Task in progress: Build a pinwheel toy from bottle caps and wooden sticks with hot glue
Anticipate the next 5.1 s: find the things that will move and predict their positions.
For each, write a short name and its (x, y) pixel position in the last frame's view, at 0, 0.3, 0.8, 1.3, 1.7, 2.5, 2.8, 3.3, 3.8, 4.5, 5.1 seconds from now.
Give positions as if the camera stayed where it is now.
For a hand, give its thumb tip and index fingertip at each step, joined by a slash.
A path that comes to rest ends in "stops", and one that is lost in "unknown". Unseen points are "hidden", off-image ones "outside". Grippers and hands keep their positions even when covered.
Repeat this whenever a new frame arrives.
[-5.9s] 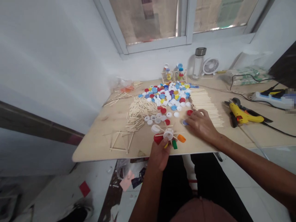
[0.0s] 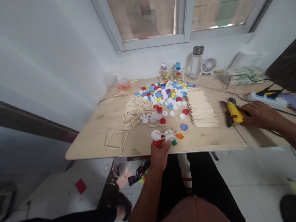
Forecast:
bottle-cap and stick pinwheel: (169, 136) (169, 136) (169, 136) (169, 136) (170, 137) (172, 138) (172, 138) (175, 139) (176, 138) (175, 136) (171, 137)
light blue bottle cap: (184, 127) (184, 127) (184, 127) (187, 124) (184, 129) (183, 133) (183, 133) (186, 137) (187, 141) (186, 140) (181, 143)
left hand: (171, 141)/(167, 135) (171, 141)/(167, 134) (171, 140)/(166, 135) (171, 141)/(167, 134) (173, 142)/(169, 136) (175, 143)/(170, 134) (175, 144)/(170, 133) (178, 145)/(174, 135) (176, 144)/(173, 136) (174, 143)/(170, 134) (172, 141)/(171, 136)
right hand: (239, 121)/(239, 112) (230, 121)/(229, 114) (185, 129)/(183, 123) (188, 128)/(183, 121) (185, 133)/(179, 126) (183, 137)/(178, 132) (187, 137)/(181, 126) (184, 134)/(182, 131) (184, 135)/(184, 136) (183, 133)/(182, 135) (180, 136)/(178, 138)

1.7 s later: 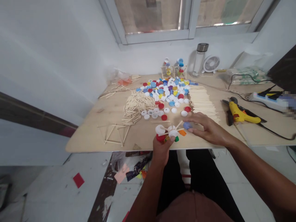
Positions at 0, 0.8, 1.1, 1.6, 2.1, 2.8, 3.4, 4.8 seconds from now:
bottle-cap and stick pinwheel: (173, 133) (174, 134) (174, 134) (178, 135) (178, 134) (178, 132) (174, 133) (165, 131)
light blue bottle cap: (187, 125) (187, 129) (186, 129) (190, 133) (190, 137) (189, 136) (184, 139) (175, 135)
white bottle cap: (184, 113) (184, 113) (184, 113) (184, 113) (184, 113) (184, 113) (184, 113) (179, 118)
left hand: (175, 138)/(171, 132) (178, 139)/(173, 130) (178, 140)/(172, 129) (180, 141)/(176, 132) (179, 140)/(175, 132) (177, 139)/(173, 130) (175, 137)/(173, 132) (165, 134)/(162, 132)
right hand: (188, 130)/(182, 123) (186, 134)/(181, 128) (189, 133)/(184, 122) (188, 130)/(185, 127) (186, 132)/(186, 132) (186, 129)/(184, 131) (183, 132)/(180, 134) (182, 118)/(180, 117)

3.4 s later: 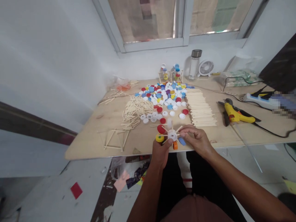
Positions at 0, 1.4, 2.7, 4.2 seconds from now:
bottle-cap and stick pinwheel: (172, 135) (163, 133) stops
light blue bottle cap: (182, 141) (173, 137) stops
white bottle cap: (173, 113) (173, 113) (180, 128) (180, 130)
white bottle cap: (182, 116) (177, 121) stops
left hand: (173, 139)/(171, 135) (164, 137)/(161, 134) stops
right hand: (180, 134)/(178, 136) (180, 120)/(178, 119) (181, 129)/(180, 126) (212, 120)/(210, 117)

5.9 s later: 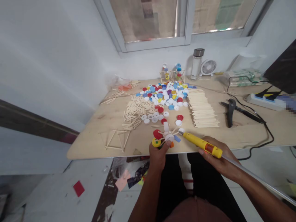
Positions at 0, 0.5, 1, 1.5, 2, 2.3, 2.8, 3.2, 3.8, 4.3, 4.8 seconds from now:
yellow hot glue gun: (203, 145) (202, 145) (202, 145) (202, 145) (203, 144) (203, 144) (207, 143) (232, 121) (238, 113) (237, 116) (237, 116)
right hand: (200, 150)/(200, 150) (198, 149)/(200, 151) (198, 149)/(201, 151) (198, 149)/(201, 151) (198, 147)/(203, 151) (198, 147)/(204, 151) (202, 146)/(206, 150) (224, 127)/(226, 125) (238, 121)/(236, 115) (243, 118)/(244, 112) (184, 135)/(182, 129)

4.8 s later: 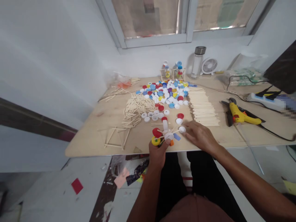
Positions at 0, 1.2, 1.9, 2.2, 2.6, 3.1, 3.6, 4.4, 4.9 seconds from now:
bottle-cap and stick pinwheel: (168, 136) (169, 136) (170, 136) (170, 136) (170, 136) (170, 137) (171, 137) (178, 140) (176, 139)
light blue bottle cap: (177, 137) (177, 137) (178, 137) (178, 137) (178, 138) (178, 138) (178, 139) (183, 144) (179, 145)
white bottle cap: (182, 129) (182, 129) (181, 127) (181, 127) (182, 128) (181, 130) (181, 130) (188, 135) (184, 138)
left hand: (170, 139)/(169, 135) (171, 140)/(169, 135) (171, 139)/(169, 136) (171, 140)/(170, 135) (171, 140)/(170, 135) (171, 140)/(170, 135) (172, 141)/(171, 135) (179, 143)/(176, 139) (177, 144)/(174, 138)
right hand: (185, 133)/(183, 127) (183, 126)/(178, 130) (183, 126)/(177, 125) (182, 128)/(177, 125) (184, 132)/(178, 125) (183, 134)/(178, 127) (183, 135)/(178, 125) (185, 139)/(181, 134) (183, 136)/(180, 137)

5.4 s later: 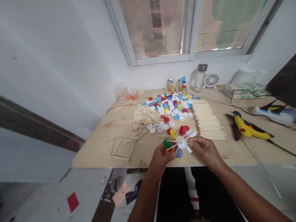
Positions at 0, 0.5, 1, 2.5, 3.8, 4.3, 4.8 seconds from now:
bottle-cap and stick pinwheel: (181, 143) (176, 145) (171, 144) (165, 142) (178, 145) (178, 146) (179, 147)
yellow hot glue gun: (246, 129) (246, 129) (246, 129) (246, 129) hidden (220, 156) (215, 157)
light blue bottle cap: (179, 153) (173, 155) (171, 154) (168, 151) (180, 154) stops
white bottle cap: (189, 149) (183, 151) (180, 149) (176, 145) (187, 148) stops
purple bottle cap: hidden hidden hidden (187, 132) (193, 139) stops
left hand: (178, 155)/(177, 143) (175, 149)/(173, 143) (171, 147)/(169, 142) (164, 144)/(162, 141) (178, 148)/(172, 145) (180, 150)/(175, 146) (180, 152)/(177, 146)
right hand: (188, 143)/(186, 143) (182, 145)/(181, 145) (180, 143)/(178, 141) (190, 135)/(189, 136) unknown

